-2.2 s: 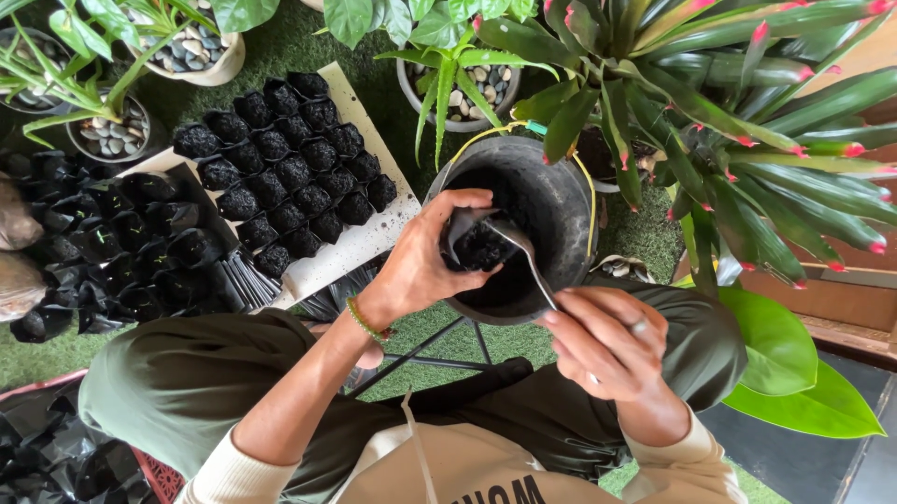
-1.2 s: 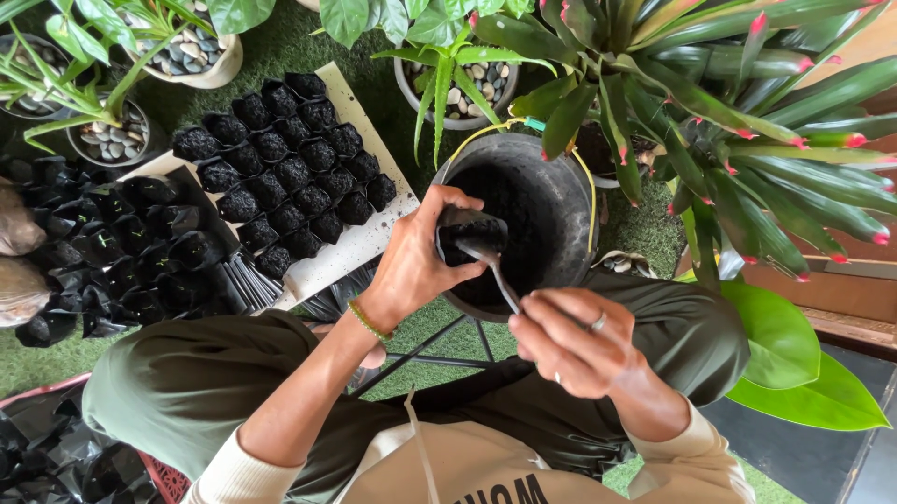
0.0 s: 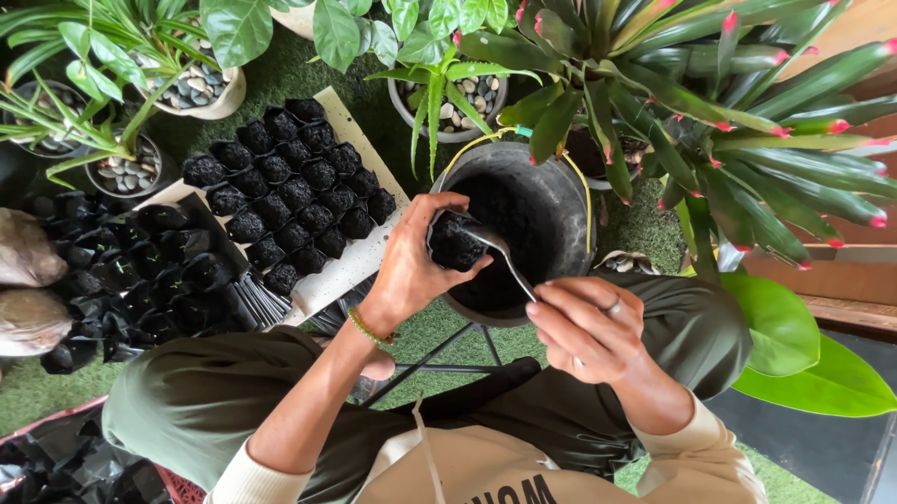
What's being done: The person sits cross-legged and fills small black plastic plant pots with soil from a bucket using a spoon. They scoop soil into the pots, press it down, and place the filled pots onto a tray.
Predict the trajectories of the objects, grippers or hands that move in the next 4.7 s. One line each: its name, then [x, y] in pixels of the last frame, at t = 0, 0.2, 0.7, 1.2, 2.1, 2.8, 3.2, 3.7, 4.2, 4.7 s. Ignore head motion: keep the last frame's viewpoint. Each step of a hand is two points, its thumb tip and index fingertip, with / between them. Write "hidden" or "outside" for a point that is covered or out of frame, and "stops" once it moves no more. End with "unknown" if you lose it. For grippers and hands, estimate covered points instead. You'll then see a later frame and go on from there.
metal spoon: [506, 255] [492, 257] [515, 220] hidden hidden hidden hidden hidden hidden hidden
soil-filled black plastic pot: [455, 239] [458, 238] [429, 223] [409, 237] [517, 254] [526, 250] [500, 270] [498, 273] [488, 271] [488, 270]
left hand: [485, 264]/[466, 198] [481, 262]/[467, 197] [467, 241]/[441, 182] [449, 247]/[420, 188] [551, 283]/[548, 228] [479, 193]/[510, 208] [486, 212]/[506, 231] [467, 205]/[508, 234] [459, 207]/[504, 232] [466, 203]/[504, 239]
right hand: [537, 325]/[531, 308] [532, 317]/[525, 304] [526, 218]/[530, 220] [476, 306]/[476, 294] [510, 270]/[523, 221] [498, 277]/[528, 222] [465, 296]/[488, 240] [462, 295]/[489, 238] [456, 298]/[475, 243] [470, 297]/[486, 244]

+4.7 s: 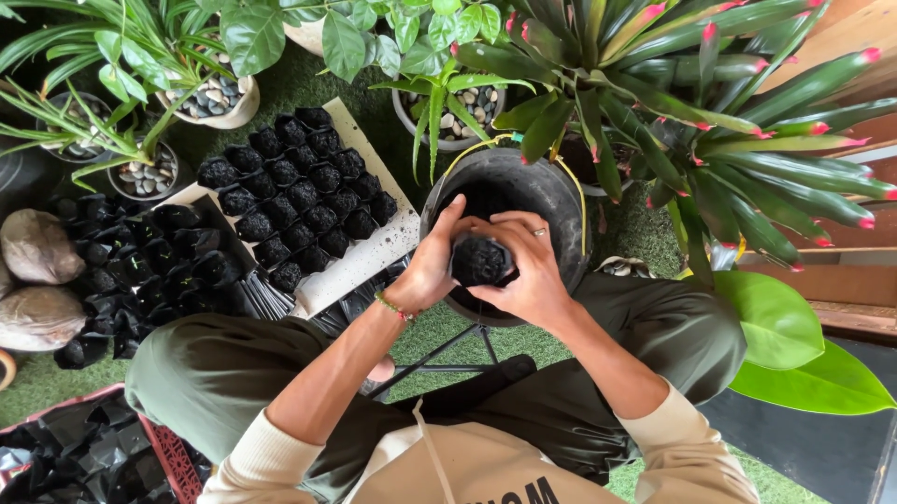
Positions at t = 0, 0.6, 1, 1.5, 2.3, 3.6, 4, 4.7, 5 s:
soil-filled black plastic pot: [481, 260] [492, 264] [482, 272] [472, 266] [321, 269] [216, 174] [221, 176] [213, 178] [213, 178]
left hand: [460, 197]/[496, 232] [447, 201]/[492, 234] [455, 199]/[494, 242] [448, 205]/[476, 235] [268, 229]/[299, 232] [80, 263]/[61, 250] [91, 264]/[72, 249] [59, 284]/[37, 272] [66, 287]/[39, 276]
right hand: [463, 286]/[478, 234] [456, 292]/[475, 237] [449, 291]/[467, 237] [452, 287]/[462, 234] [309, 295]/[311, 240] [234, 186]/[204, 162] [237, 190]/[211, 161] [254, 302]/[260, 302] [237, 321]/[260, 304]

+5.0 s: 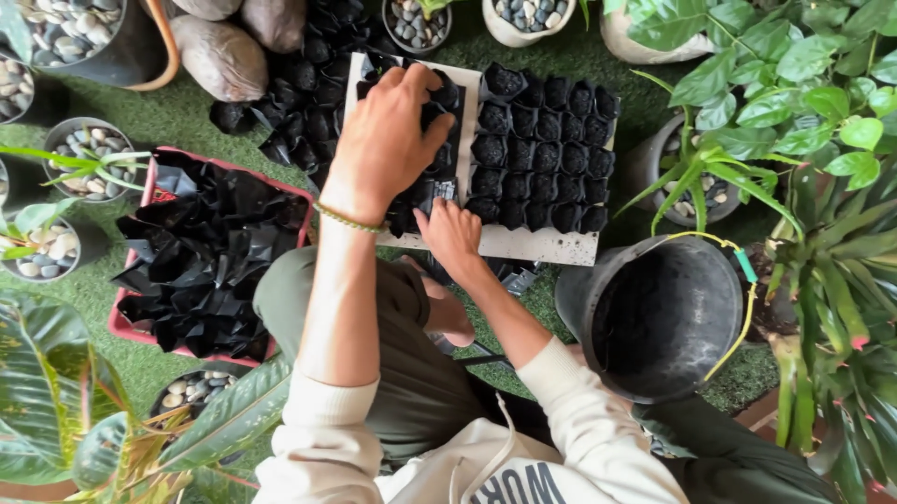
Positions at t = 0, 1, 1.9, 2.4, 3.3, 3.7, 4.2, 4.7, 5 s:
empty black plastic pot bag: hidden [528, 235] [748, 334] [746, 336] [777, 318] [767, 333] [756, 333] [749, 340] [762, 340]
left hand: [449, 116]/[435, 88] [525, 165]/[520, 133] [735, 348]/[744, 339] [731, 375]/[740, 345] [758, 328]/[755, 317] [739, 349]/[747, 345] [709, 320]/[739, 311] [708, 326]/[736, 328] [715, 319]/[746, 323]
right hand: [417, 211]/[440, 211] [540, 240]/[542, 241] [759, 347]/[753, 341] [735, 331]/[730, 339] [765, 343]/[771, 346] [754, 342]/[786, 342] [774, 347]/[805, 343] [766, 346]/[779, 341] [781, 355]/[809, 345]

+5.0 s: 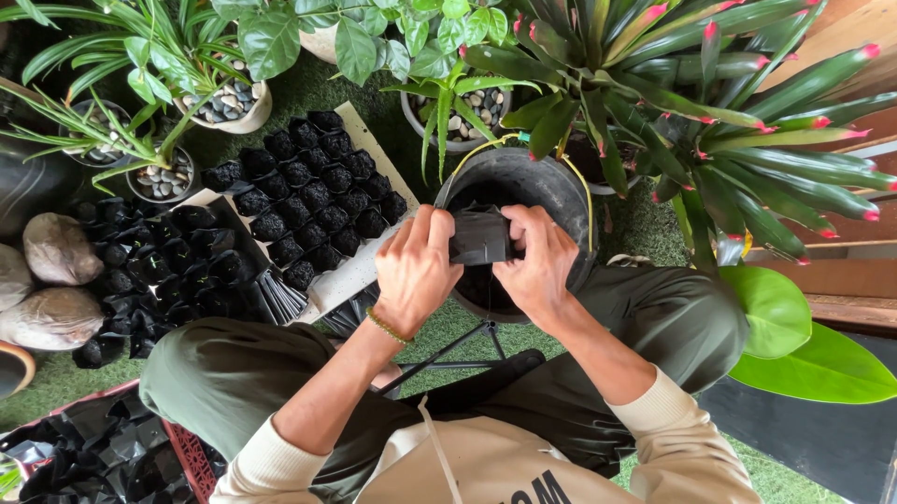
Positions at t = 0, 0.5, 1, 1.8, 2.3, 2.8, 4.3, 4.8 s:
empty black plastic pot bag: [478, 237] [481, 239] [482, 240] [479, 228] [476, 223] [476, 230] [479, 245] [505, 234]
left hand: [437, 248]/[447, 238] [443, 248]/[454, 248] [449, 258]/[460, 256] [445, 246]/[449, 235] [442, 246]/[442, 233] [453, 244]/[446, 238] [445, 247]/[455, 254] [487, 259]/[458, 243]
right hand: [514, 232]/[504, 214] [515, 228]/[512, 260] [510, 227]/[517, 267] [509, 221]/[510, 230] [505, 224]/[509, 221] [498, 230]/[505, 213] [502, 238]/[509, 269] [518, 212]/[536, 234]

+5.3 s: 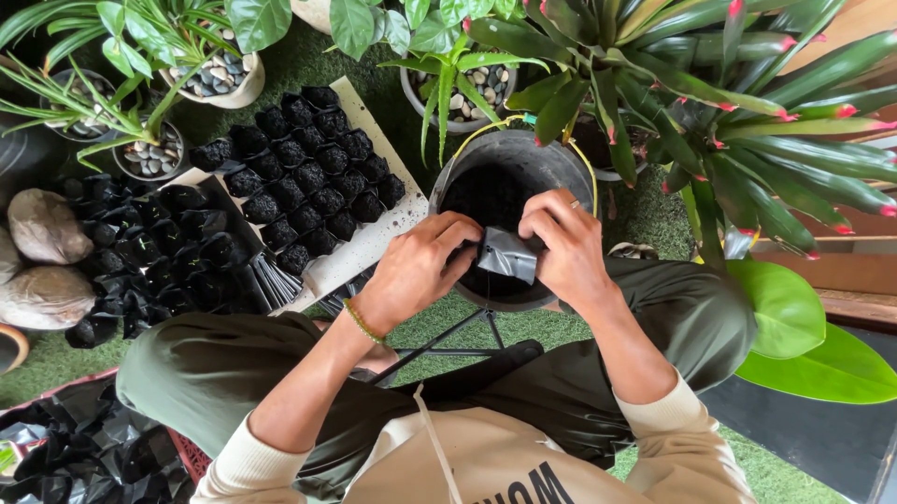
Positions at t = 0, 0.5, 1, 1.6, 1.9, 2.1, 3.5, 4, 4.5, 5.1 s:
empty black plastic pot bag: [507, 255] [488, 220] [490, 222] [495, 223] [492, 232] [491, 228] [465, 234] [469, 240] [472, 240] [414, 201]
left hand: [470, 250]/[476, 238] [447, 223]/[450, 215] [452, 235]/[452, 228] [451, 228]/[454, 225] [457, 230]/[458, 228] [459, 228]/[459, 219] [454, 262]/[462, 202] [459, 271]/[469, 210] [471, 269]/[480, 214] [450, 222]/[432, 167]
right hand: [520, 222]/[526, 236] [512, 234]/[516, 228] [481, 246]/[476, 236] [488, 243]/[479, 229] [477, 258]/[473, 234] [480, 256]/[472, 234] [445, 278]/[459, 245] [460, 269]/[473, 259] [448, 282]/[471, 264] [502, 293]/[485, 287]

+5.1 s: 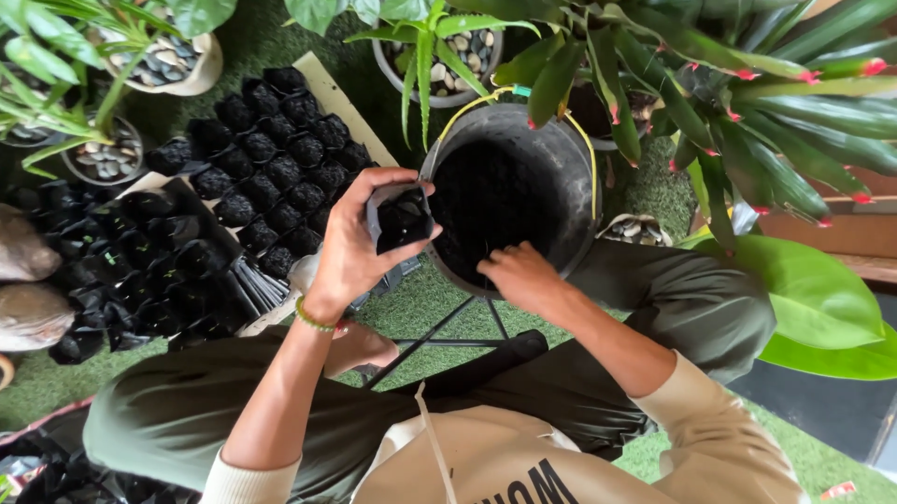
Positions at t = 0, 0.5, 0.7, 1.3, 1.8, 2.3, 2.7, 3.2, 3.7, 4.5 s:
empty black plastic pot bag: [399, 217] [394, 203] [398, 196] [388, 203] [393, 210] [403, 209] [410, 213] [407, 217] [413, 221] [418, 227]
left hand: [442, 238]/[418, 176] [444, 222]/[421, 161] [444, 221]/[425, 164] [428, 224]/[409, 167] [435, 237]/[417, 175] [442, 235]/[428, 177] [446, 241]/[436, 182] [445, 243]/[433, 179] [452, 250]/[441, 183] [456, 261]/[448, 188]
right hand: [501, 282]/[483, 276] [484, 229]/[485, 226] [495, 204]/[493, 208] [459, 186]/[462, 192] [487, 210]/[491, 207] [481, 175]/[478, 176] [500, 252]/[501, 256] [483, 169]/[484, 173] [502, 231]/[504, 236] [540, 210]/[540, 206]

